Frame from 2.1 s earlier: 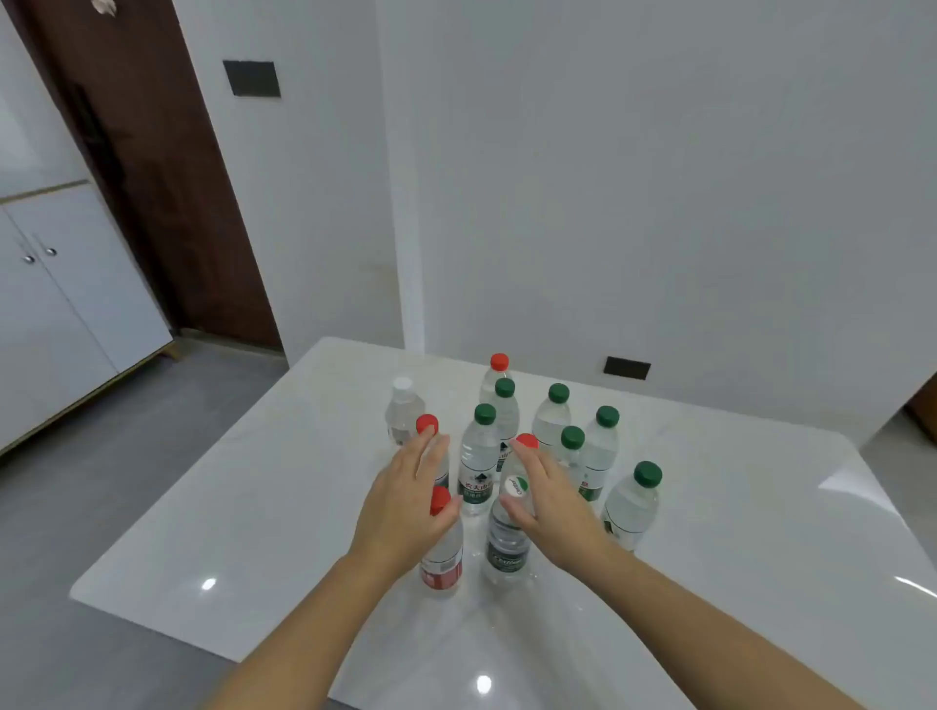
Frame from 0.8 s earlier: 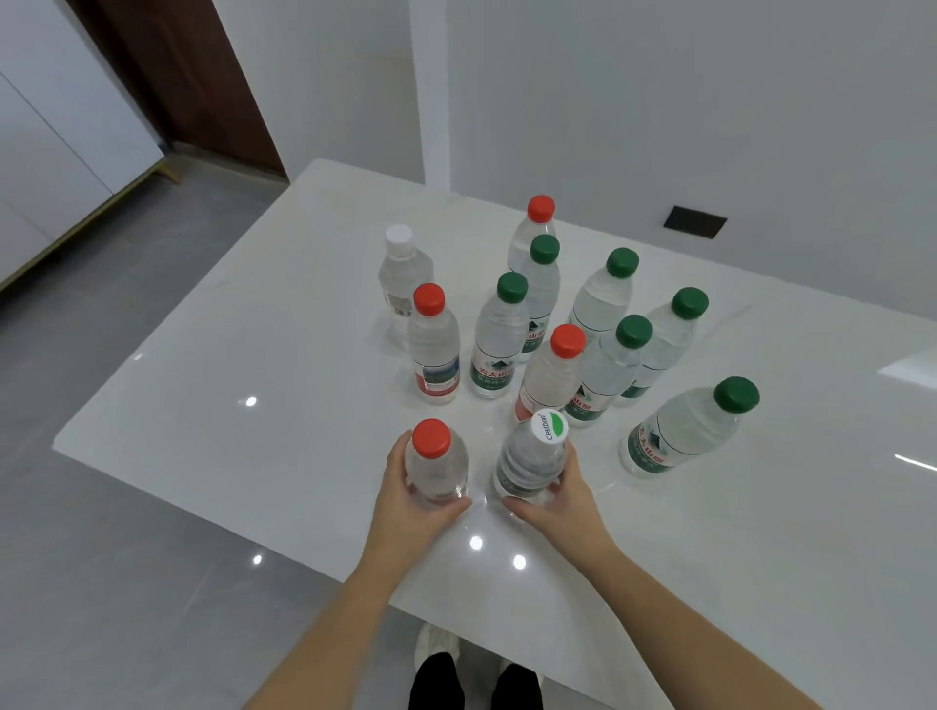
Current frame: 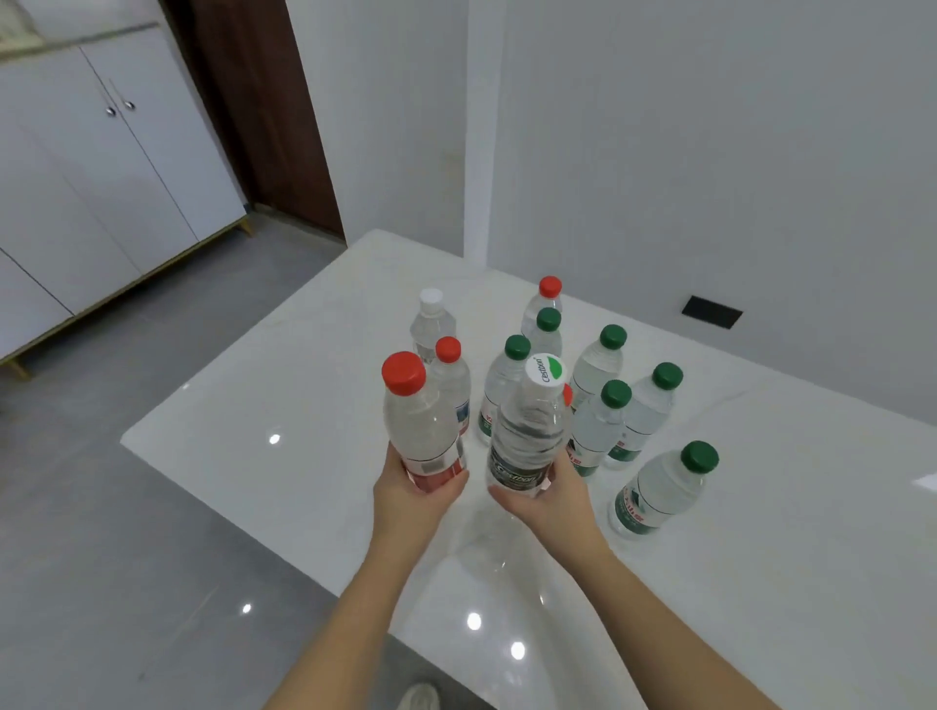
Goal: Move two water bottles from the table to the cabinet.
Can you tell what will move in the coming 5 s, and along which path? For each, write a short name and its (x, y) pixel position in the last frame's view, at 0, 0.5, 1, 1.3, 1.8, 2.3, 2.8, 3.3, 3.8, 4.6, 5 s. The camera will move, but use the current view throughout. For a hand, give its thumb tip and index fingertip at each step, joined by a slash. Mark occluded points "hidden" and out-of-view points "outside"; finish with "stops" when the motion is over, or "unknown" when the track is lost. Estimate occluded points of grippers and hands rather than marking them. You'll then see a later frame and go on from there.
red-capped water bottle with red label: (423, 426) (333, 207) outside outside outside outside outside outside outside outside outside
white-capped Cestbon water bottle: (529, 426) (594, 158) (299, 132) outside outside outside outside outside outside outside outside
left hand: (466, 476)/(431, 440) (429, 329)/(344, 260) (165, 354)/(72, 298) outside outside outside outside outside outside outside outside
right hand: (493, 491)/(520, 442) (501, 327)/(560, 243) (267, 313)/(324, 227) outside/(28, 207) outside outside outside outside (1, 7)/outside outside outside

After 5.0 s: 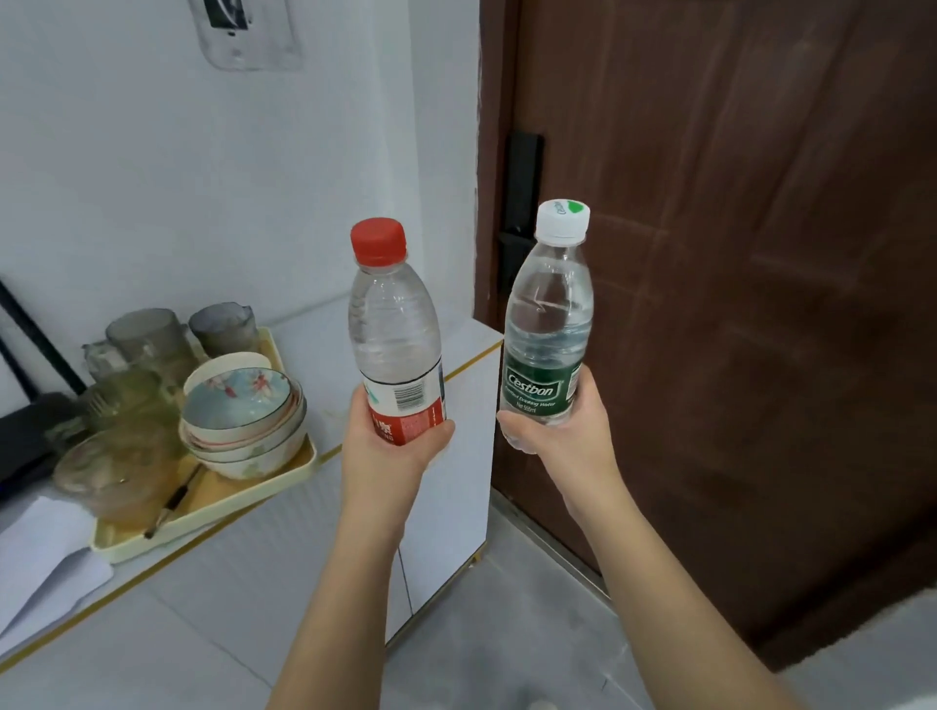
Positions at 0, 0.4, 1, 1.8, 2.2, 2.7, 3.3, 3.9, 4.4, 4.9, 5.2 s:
red-capped water bottle with red label: (397, 337) (392, 315) (362, 324) (362, 324) (356, 320) (357, 280) (349, 268) (353, 270) (345, 263) (345, 263) hidden
white-capped Cestbon water bottle: (546, 322) (499, 286) (441, 290) (422, 296) (412, 294) (391, 261) (383, 250) (383, 253) (383, 253) (383, 253) hidden
left hand: (456, 423)/(402, 375) (456, 349)/(418, 324) (426, 324)/(394, 308) (403, 319)/(374, 302) (403, 319)/(379, 298) (397, 285)/(367, 270) (385, 275)/(361, 269) (385, 278)/(359, 274) (401, 309)/(352, 301) (441, 401)/(382, 434) (470, 488)/(419, 553)
right hand: (497, 420)/(538, 359) (480, 343)/(503, 299) (440, 320)/(452, 285) (416, 316)/(424, 286) (420, 318)/(424, 286) (405, 287)/(421, 274) (399, 271)/(403, 275) (400, 274)/(404, 273) (418, 300)/(408, 277) (424, 384)/(385, 370) (452, 481)/(401, 486)

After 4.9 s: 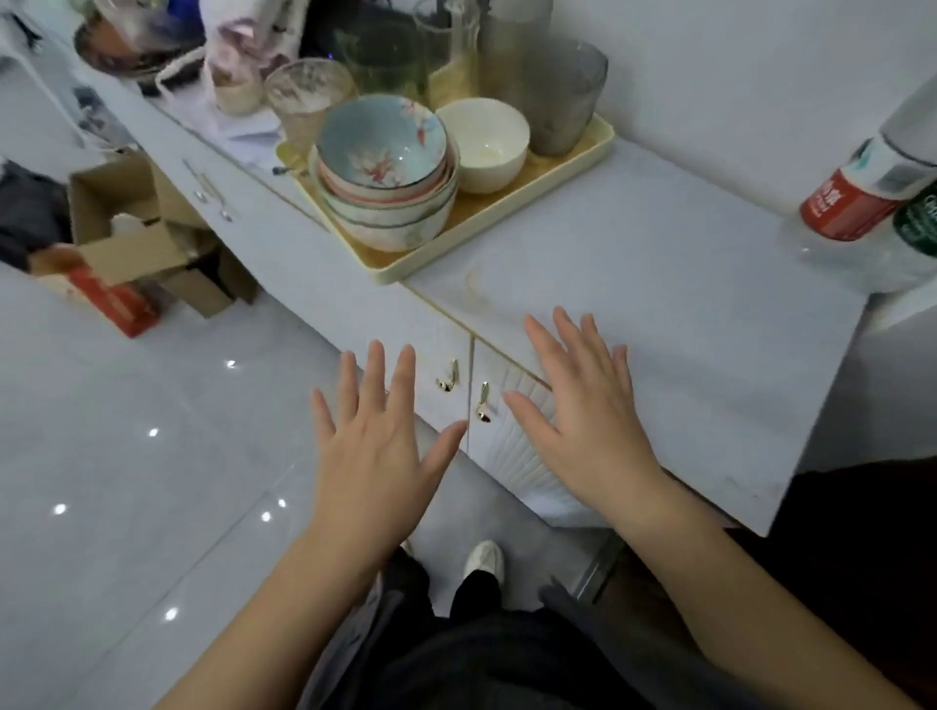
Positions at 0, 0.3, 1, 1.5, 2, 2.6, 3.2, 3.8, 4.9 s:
left hand: (463, 416)/(405, 343) (333, 491)/(284, 435) outside outside outside unknown
right hand: (507, 380)/(524, 310) (364, 463)/(369, 394) outside outside outside outside unknown

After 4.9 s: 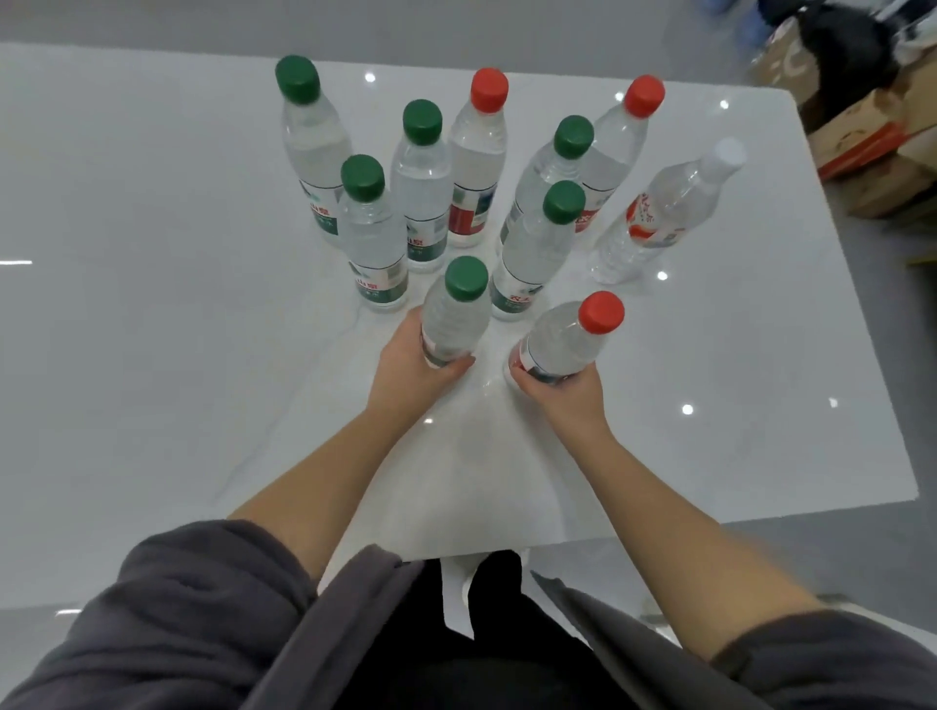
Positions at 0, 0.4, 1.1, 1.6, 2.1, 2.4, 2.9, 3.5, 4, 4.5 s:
green-capped water bottle: (454, 315) (456, 340) (657, 509) outside hidden hidden hidden hidden hidden hidden
red-capped water bottle with landscape label: (561, 343) (560, 358) (776, 633) outside hidden hidden hidden hidden hidden hidden
left hand: (473, 355)/(439, 308) (473, 384)/(448, 342) (665, 598)/(664, 548) outside unknown
right hand: (507, 369)/(537, 350) (505, 387)/(533, 364) (688, 614)/(725, 604) outside unknown

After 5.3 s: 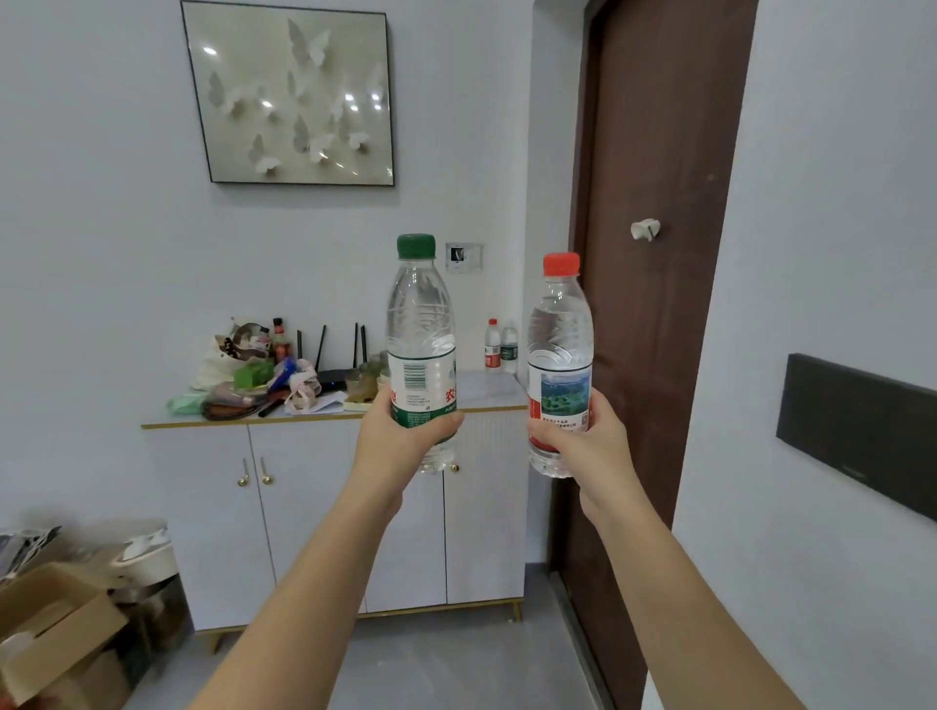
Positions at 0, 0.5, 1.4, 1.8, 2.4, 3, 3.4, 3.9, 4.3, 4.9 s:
green-capped water bottle: (420, 348) (427, 334) (452, 323) (453, 334) (451, 381) (454, 382) (456, 374) (459, 365) stops
red-capped water bottle with landscape label: (559, 363) (525, 338) (513, 324) (498, 337) (494, 380) (490, 383) (484, 376) (480, 365) stops
left hand: (462, 418)/(434, 379) (459, 376)/(439, 351) (472, 341)/(459, 329) (463, 344)/(453, 336) (463, 379)/(453, 374) (465, 383)/(454, 372) (467, 377)/(457, 369) (467, 368)/(456, 362) (467, 365)/(456, 361) (466, 371)/(446, 363)
right hand: (528, 423)/(559, 391) (495, 374)/(514, 348) (493, 338)/(505, 324) (477, 342)/(488, 331) (475, 377)/(485, 366) (476, 381)/(486, 369) (476, 375)/(486, 365) stops

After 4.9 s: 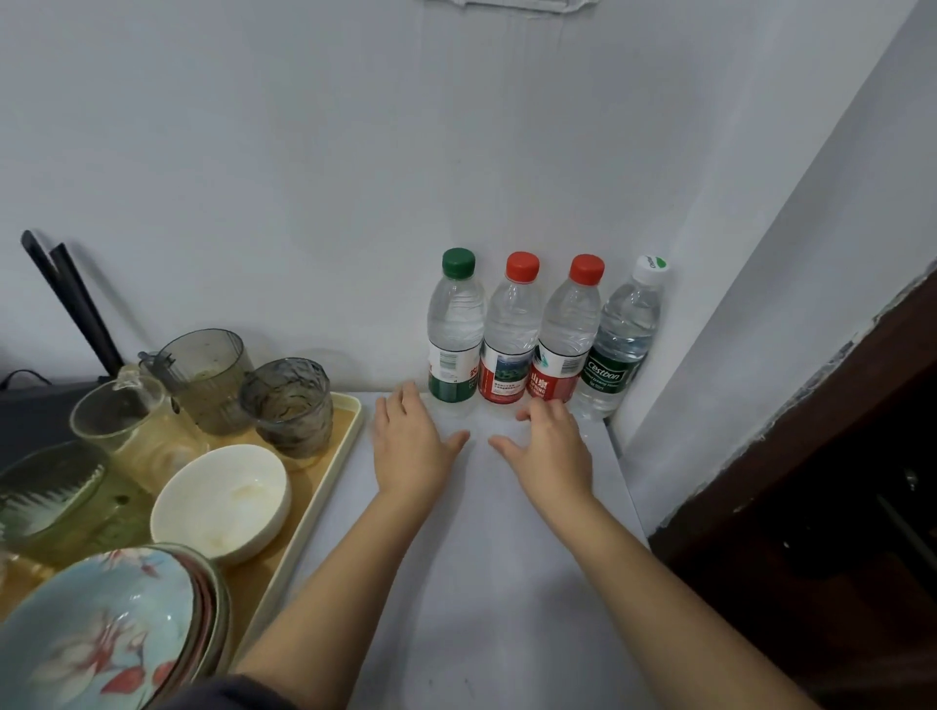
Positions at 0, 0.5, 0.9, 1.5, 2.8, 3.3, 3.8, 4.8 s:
left hand: (464, 427)/(406, 380) (439, 642)/(366, 592) outside unknown
right hand: (492, 434)/(519, 416) (457, 594)/(462, 502) outside outside unknown

